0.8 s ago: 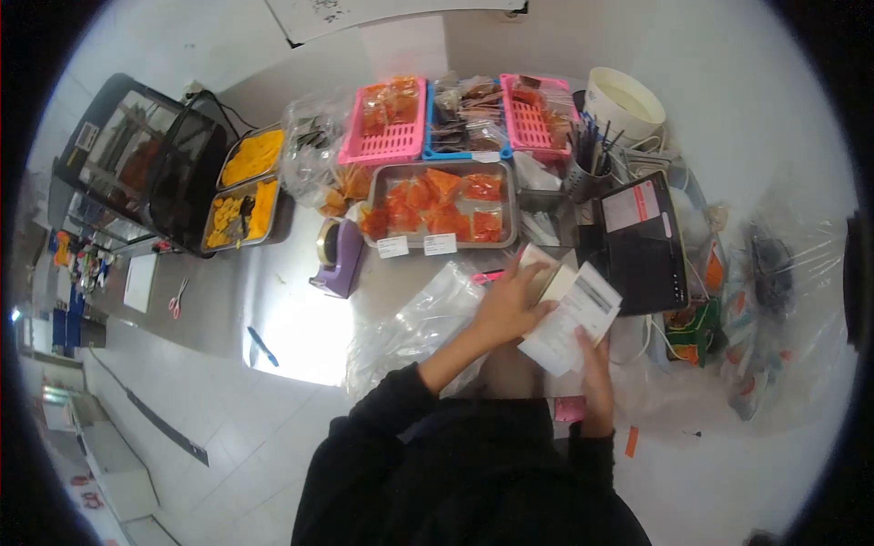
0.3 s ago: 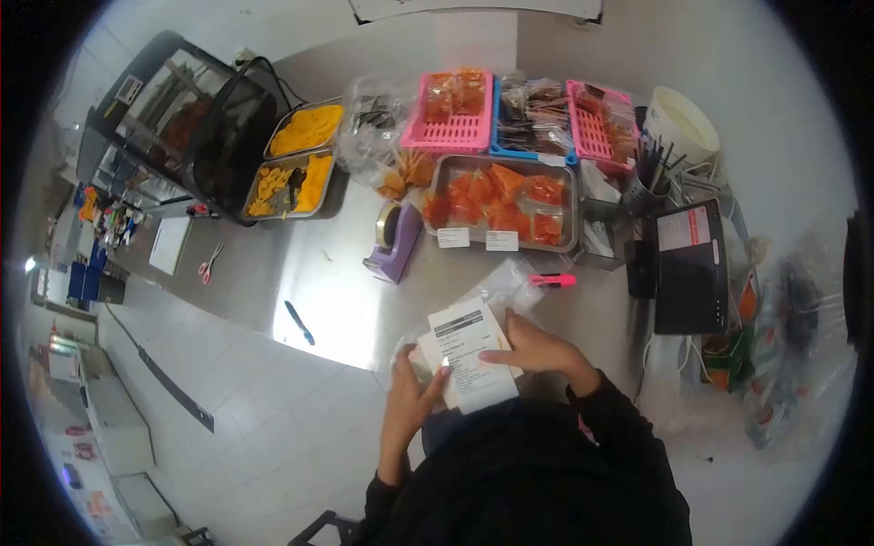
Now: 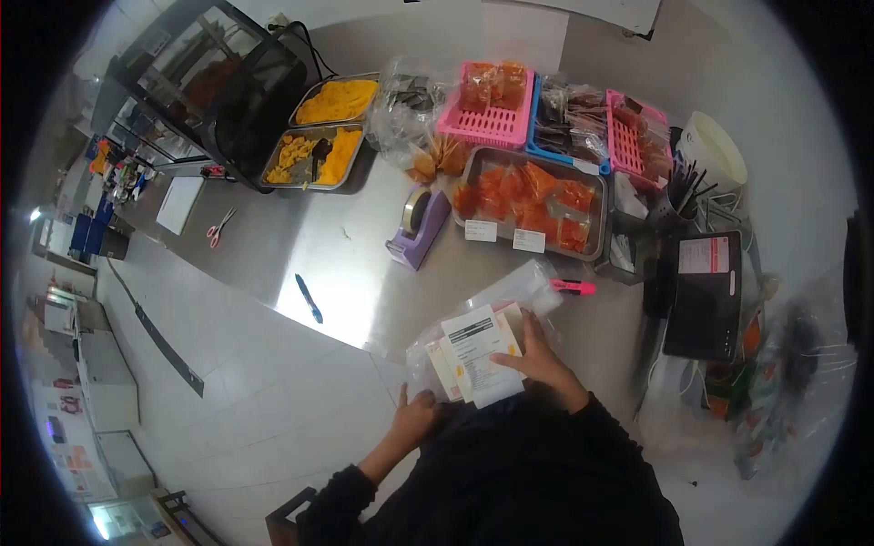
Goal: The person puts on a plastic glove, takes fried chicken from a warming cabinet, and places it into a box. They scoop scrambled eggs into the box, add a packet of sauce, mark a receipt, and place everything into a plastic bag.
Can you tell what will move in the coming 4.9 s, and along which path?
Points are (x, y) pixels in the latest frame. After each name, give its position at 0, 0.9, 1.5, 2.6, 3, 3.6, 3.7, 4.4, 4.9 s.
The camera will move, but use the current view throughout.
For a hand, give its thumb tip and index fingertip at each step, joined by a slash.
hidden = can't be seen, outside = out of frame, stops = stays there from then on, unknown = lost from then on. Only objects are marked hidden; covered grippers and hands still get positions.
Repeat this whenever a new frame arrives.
cream and red food box: (478, 354) (493, 340) (492, 349) (499, 335) (471, 379) (517, 325) (522, 319) (528, 333) (482, 320)
white printed receipt: (482, 355) (482, 348) (490, 355) (494, 348) hidden hidden hidden (521, 336) hidden
clear plastic bag: (471, 328) (480, 356) (495, 341) (488, 326) (459, 344) (500, 303) (512, 320) (496, 337) (485, 341)
left hand: (445, 415)/(438, 402) (508, 414)/(521, 406) (517, 391)/(530, 340) (428, 419)/(442, 396) (409, 285)/(415, 263) (509, 332)/(510, 304) (530, 319)/(523, 296) (509, 338)/(493, 324) (499, 332)/(505, 308)
right hand: (493, 360)/(525, 308) (508, 368)/(531, 318) (533, 289)/(535, 285) (524, 310)/(519, 212) (495, 387)/(494, 212) (520, 323)/(540, 250) (442, 393)/(421, 363) (561, 312)/(542, 325) (594, 332)/(588, 342)

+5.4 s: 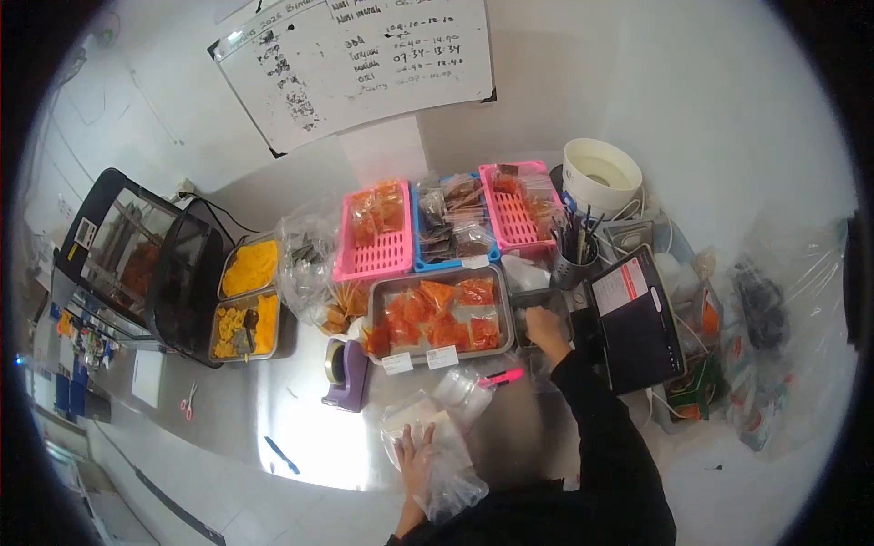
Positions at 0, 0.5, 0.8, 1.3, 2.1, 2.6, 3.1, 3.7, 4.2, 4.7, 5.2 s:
clear plastic bag: (434, 457) (433, 457) (419, 447) (418, 434) (416, 434) (417, 433) (417, 432) (419, 432) (425, 442) stops
left hand: (434, 448)/(430, 438) (422, 453)/(420, 450) (421, 452)/(412, 442) (406, 449)/(372, 425) (399, 458)/(378, 440) (399, 455)/(387, 438) (402, 456)/(390, 440) (387, 470)/(376, 463) (332, 388)/(338, 392) (331, 411)/(336, 414) (327, 393)/(309, 381)
right hand: (531, 323)/(529, 320) (469, 368)/(466, 360) (436, 450)/(429, 441) (428, 462)/(415, 455) (418, 464)/(408, 457) (418, 462)/(413, 457) (417, 463)/(412, 458) (441, 453)/(446, 449) (631, 360)/(651, 333) (593, 354)/(602, 327) (582, 349)/(589, 322)

